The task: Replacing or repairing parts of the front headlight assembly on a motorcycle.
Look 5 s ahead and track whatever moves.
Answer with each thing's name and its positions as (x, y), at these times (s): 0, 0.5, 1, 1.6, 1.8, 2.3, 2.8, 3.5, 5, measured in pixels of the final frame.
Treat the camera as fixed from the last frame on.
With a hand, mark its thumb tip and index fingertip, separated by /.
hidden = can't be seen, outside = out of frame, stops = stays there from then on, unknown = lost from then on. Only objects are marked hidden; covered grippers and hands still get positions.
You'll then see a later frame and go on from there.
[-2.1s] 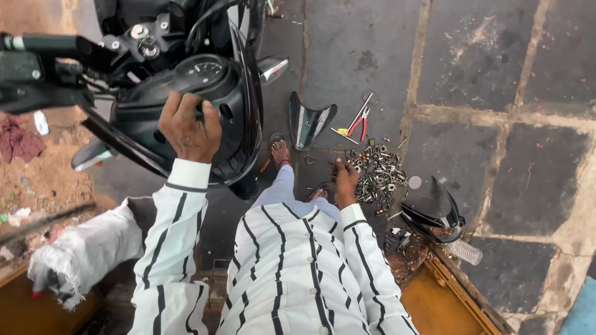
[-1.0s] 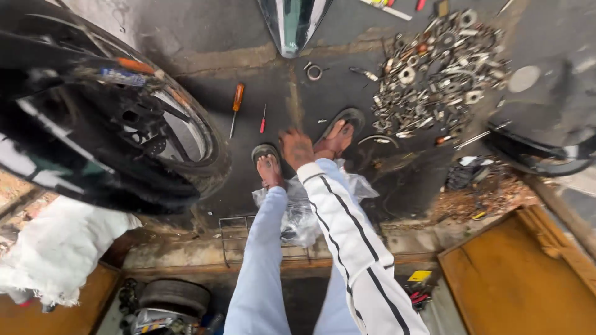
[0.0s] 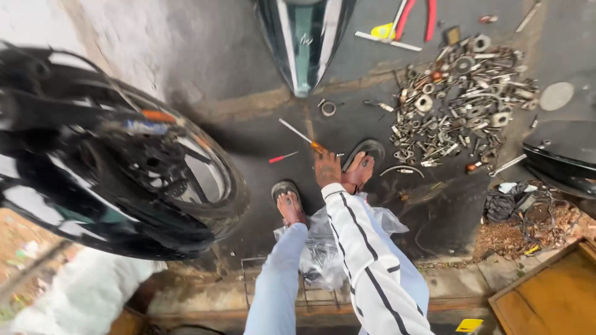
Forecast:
orange-handled screwdriver: (310, 142) (319, 130) (375, 302) hidden hidden hidden hidden hidden outside
right hand: (307, 149)/(313, 126) (319, 143)/(327, 134) (367, 245)/(375, 209) unknown

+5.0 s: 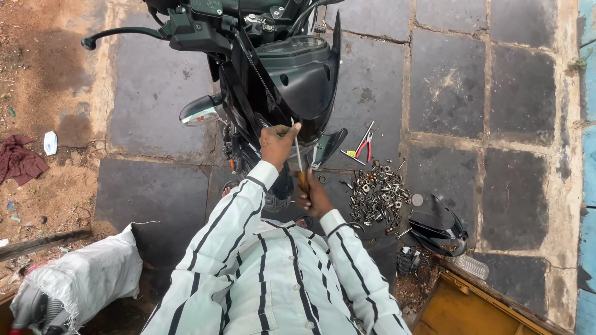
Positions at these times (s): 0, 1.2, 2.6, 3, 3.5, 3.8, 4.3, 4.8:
orange-handled screwdriver: (301, 169) (292, 168) (332, 154) (330, 149) (319, 147) (322, 144) (337, 136) (337, 133)
left hand: (299, 126)/(293, 132) (300, 125)/(295, 130) (294, 133)/(291, 131) (298, 121)/(306, 125) (293, 123)/(301, 129) (299, 125)/(307, 127) (301, 128)/(307, 131) (299, 127)/(304, 132)
right hand: (309, 169)/(291, 177) (293, 178)/(284, 179) (366, 162)/(353, 162) (342, 157)/(352, 152) (321, 156)/(326, 145) (327, 152)/(332, 141) (338, 142)/(343, 128) (339, 136)/(349, 130)

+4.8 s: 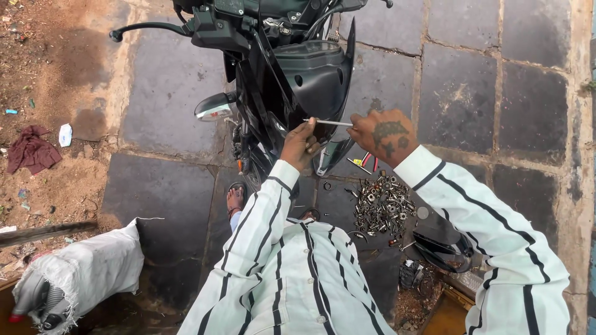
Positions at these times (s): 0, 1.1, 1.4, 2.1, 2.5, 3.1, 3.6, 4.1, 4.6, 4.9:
orange-handled screwdriver: (349, 125) (356, 133) (350, 141) (329, 166) (331, 160) (314, 158) (313, 172) (317, 169) (321, 165) (323, 169)
left hand: (311, 119)/(315, 125) (314, 124)/(319, 128) (311, 124)/(318, 128) (308, 126)/(315, 130) (306, 123)/(314, 128) (306, 110)/(310, 116) (306, 127)/(308, 130) (303, 127)/(309, 132) (304, 124)/(312, 131) (307, 138)/(311, 143)
right hand: (352, 128)/(362, 123) (351, 140)/(357, 135) (353, 152)/(352, 135) (329, 175)/(332, 162) (330, 171)/(336, 154) (319, 170)/(310, 168) (312, 179)/(317, 169) (315, 177)/(323, 164) (319, 166)/(322, 155) (324, 174)/(326, 162)

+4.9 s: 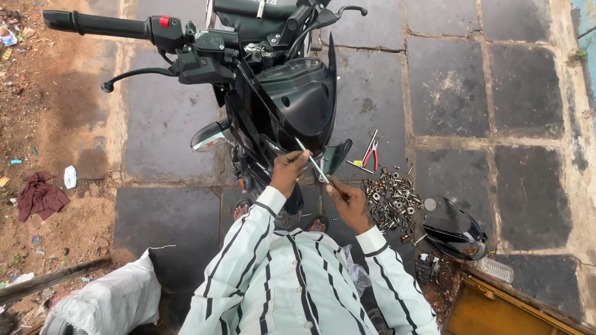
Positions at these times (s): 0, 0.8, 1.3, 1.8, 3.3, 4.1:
orange-handled screwdriver: (327, 181) (319, 183) (297, 181) (297, 190) (235, 153) (264, 122)
left hand: (307, 153)/(311, 156) (309, 150)/(312, 155) (300, 143)/(300, 155) (310, 155)/(313, 170) (265, 128)/(262, 156) (279, 122)/(286, 108)
right hand: (328, 186)/(328, 174) (318, 193)/(323, 179) (305, 194)/(294, 188) (288, 199)/(305, 183) (292, 165)/(296, 158) (289, 145)/(295, 139)

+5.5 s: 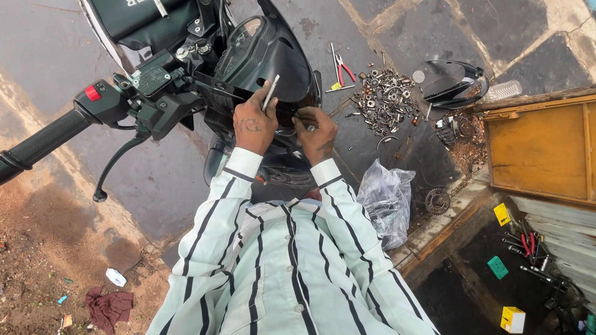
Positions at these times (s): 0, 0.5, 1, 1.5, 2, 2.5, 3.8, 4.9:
orange-handled screwdriver: (261, 114) (263, 114) (263, 114) (265, 116) (265, 116) (265, 115) (273, 116) (275, 114)

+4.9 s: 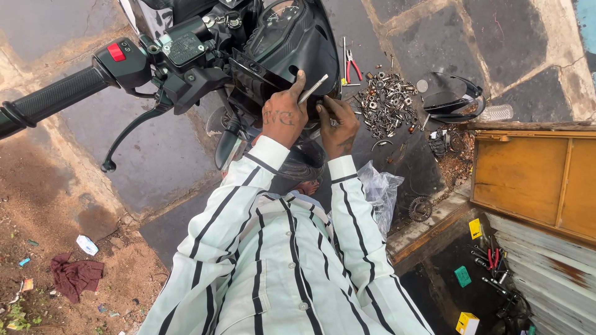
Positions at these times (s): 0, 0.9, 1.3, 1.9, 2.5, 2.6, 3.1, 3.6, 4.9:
orange-handled screwdriver: (295, 105) (298, 105) (277, 107) (265, 99) (265, 99) (265, 100) (263, 89) (273, 95) (305, 107)
left hand: (303, 97)/(302, 71) (302, 99)/(299, 98) (291, 98)/(280, 71) (291, 89)/(271, 78) (292, 96)/(273, 82) (293, 98)/(273, 81) (294, 86)/(272, 64) (303, 87)/(281, 70) (308, 108)/(313, 93)

